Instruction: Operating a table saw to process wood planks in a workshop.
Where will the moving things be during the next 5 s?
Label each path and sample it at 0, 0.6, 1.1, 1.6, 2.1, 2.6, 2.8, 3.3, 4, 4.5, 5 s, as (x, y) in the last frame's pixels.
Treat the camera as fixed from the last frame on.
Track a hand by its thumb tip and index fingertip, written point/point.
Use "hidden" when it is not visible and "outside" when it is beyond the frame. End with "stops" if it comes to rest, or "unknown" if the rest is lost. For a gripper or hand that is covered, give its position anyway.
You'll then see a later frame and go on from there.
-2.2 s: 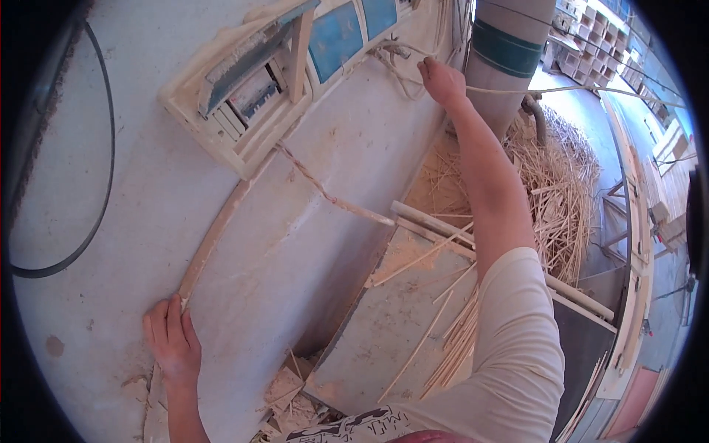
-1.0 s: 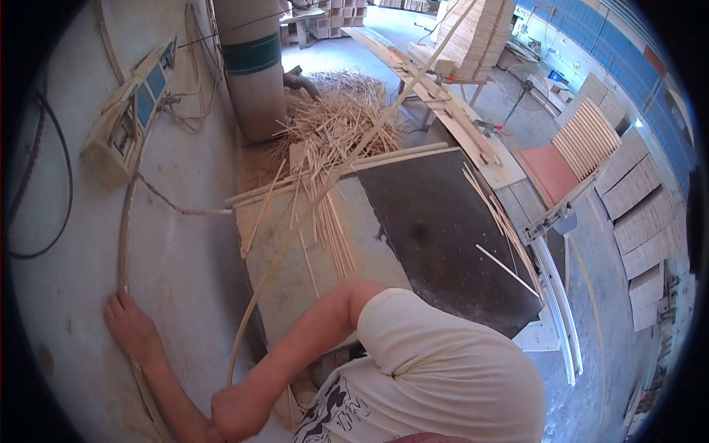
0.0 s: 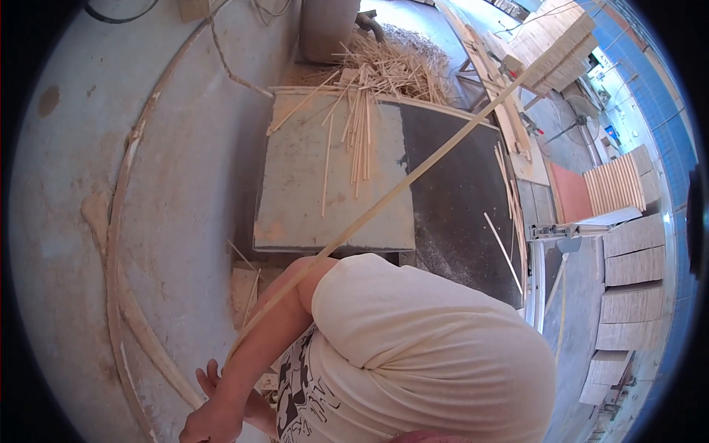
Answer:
yellowish air hose with metal connector: (371, 213) (289, 265) (349, 255) (393, 249) (202, 417) (296, 326) (291, 342) (288, 353) (307, 349) (316, 346) (306, 346)
left hand: (236, 350)/(223, 330) (278, 379)/(260, 372) outside outside outside outside outside outside outside outside outside
right hand: outside (268, 439)/(257, 436) outside outside outside outside outside outside outside stops

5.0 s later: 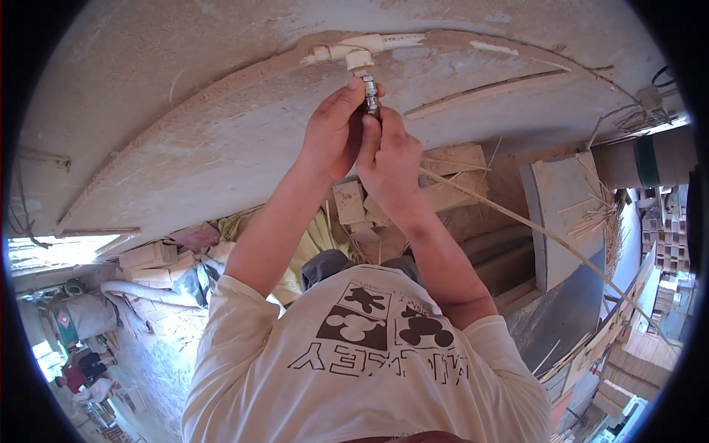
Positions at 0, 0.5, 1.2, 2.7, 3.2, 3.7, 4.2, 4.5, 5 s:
yellowish air hose with metal connector: (526, 221) (521, 222) (520, 240) (516, 248) (563, 280) (563, 280) (563, 280) (563, 280) hidden
left hand: (352, 78)/(378, 90) (349, 80)/(376, 89) (355, 82)/(383, 95) (326, 103)/(338, 94) (375, 156)/(394, 138) (430, 261)/(427, 232) (416, 270)/(408, 255) (382, 280)/(376, 268) (311, 351)/(310, 348)
right hand: (371, 118)/(374, 113) (367, 114)/(369, 113) (371, 107)/(367, 104) (345, 164)/(352, 158) (423, 281)/(423, 271) (426, 255)/(427, 249) (431, 258)/(429, 254) (423, 242)/(421, 237) (327, 313)/(325, 306)

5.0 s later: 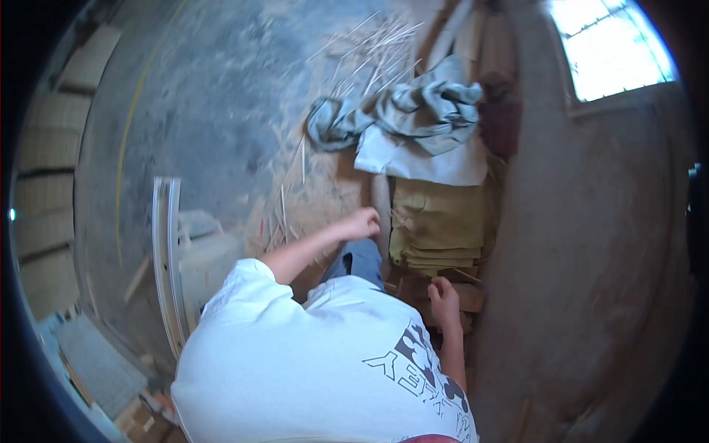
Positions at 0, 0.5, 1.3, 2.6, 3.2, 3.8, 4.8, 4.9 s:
left hand: (377, 228)/(376, 222) (297, 227)/(302, 222) (212, 153)/(214, 154) (205, 56)/(206, 58) outside outside outside outside
right hand: (433, 285)/(435, 281) (386, 209)/(389, 208) (283, 111)/(287, 112) outside outside outside unknown

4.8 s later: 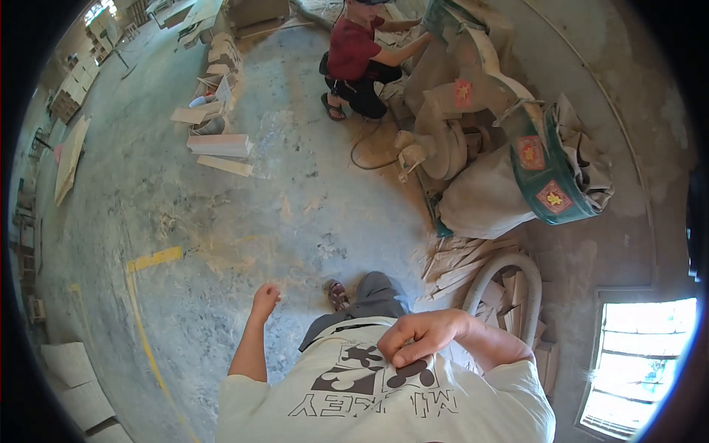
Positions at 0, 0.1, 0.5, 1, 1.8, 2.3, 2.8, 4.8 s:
left hand: (277, 293)/(277, 290) (277, 283)/(276, 280) (267, 319)/(265, 317) (261, 286)/(261, 284) (238, 285)/(239, 283) (243, 347)/(242, 348) (204, 315)/(203, 318) (90, 192)/(92, 194)
right hand: (395, 366)/(403, 365) (383, 352)/(388, 354) (386, 266)/(378, 275) (362, 210)/(352, 222) (266, 177)/(271, 186) (356, 186)/(361, 190) (155, 170)/(157, 172) (125, 152)/(126, 155)

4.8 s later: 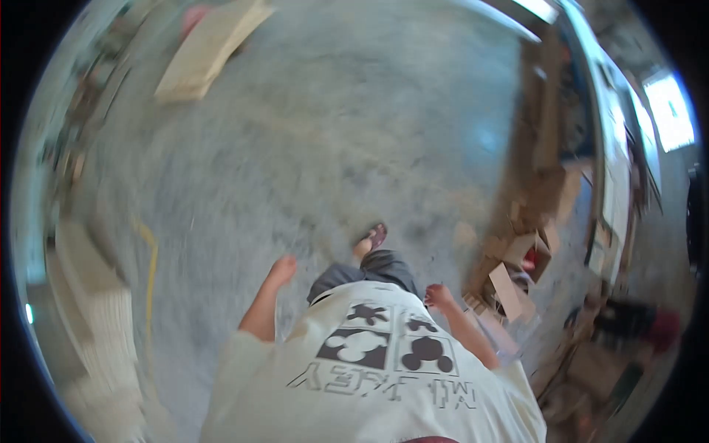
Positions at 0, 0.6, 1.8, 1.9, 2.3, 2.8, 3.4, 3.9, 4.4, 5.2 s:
left hand: (297, 271)/(298, 272) (340, 156)/(340, 157) (579, 158)/(581, 160) (591, 165)/(593, 167) (593, 170)/(592, 169) (593, 169)/(593, 168) (595, 169)/(595, 168) (519, 120)/(516, 120) (486, 95)/(482, 96) (491, 75)/(487, 77)
right hand: (425, 295)/(423, 298) (433, 294)/(430, 297) (577, 234)/(570, 230) (580, 236)/(572, 233) (581, 235)/(574, 232) (579, 211)/(572, 207) (581, 213)/(573, 209) (561, 197)/(556, 194) (487, 201)/(487, 200) (532, 167)/(529, 166)

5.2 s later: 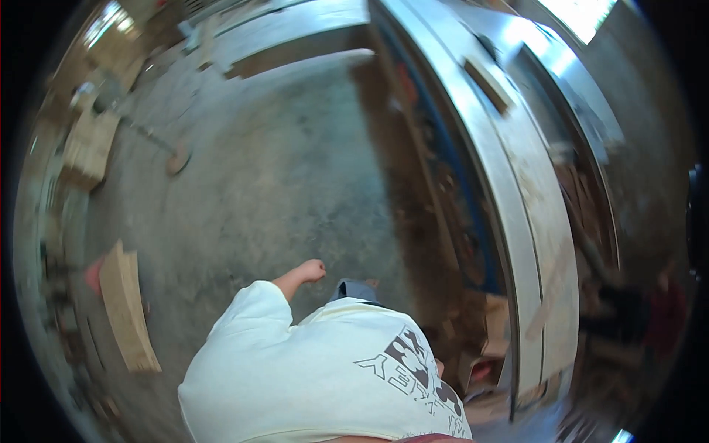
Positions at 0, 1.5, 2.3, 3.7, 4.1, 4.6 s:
green pedestal fan: (124, 120) (124, 120) (124, 120) (116, 97) (120, 96) (124, 97)
left hand: (323, 275)/(323, 276) (198, 191)/(199, 192) (164, 241)/(164, 247) (106, 97)/(115, 98) stops
right hand: (428, 359)/(425, 360) (316, 164)/(318, 166) (157, 163)/(161, 167) (112, 103)/(116, 105) stops

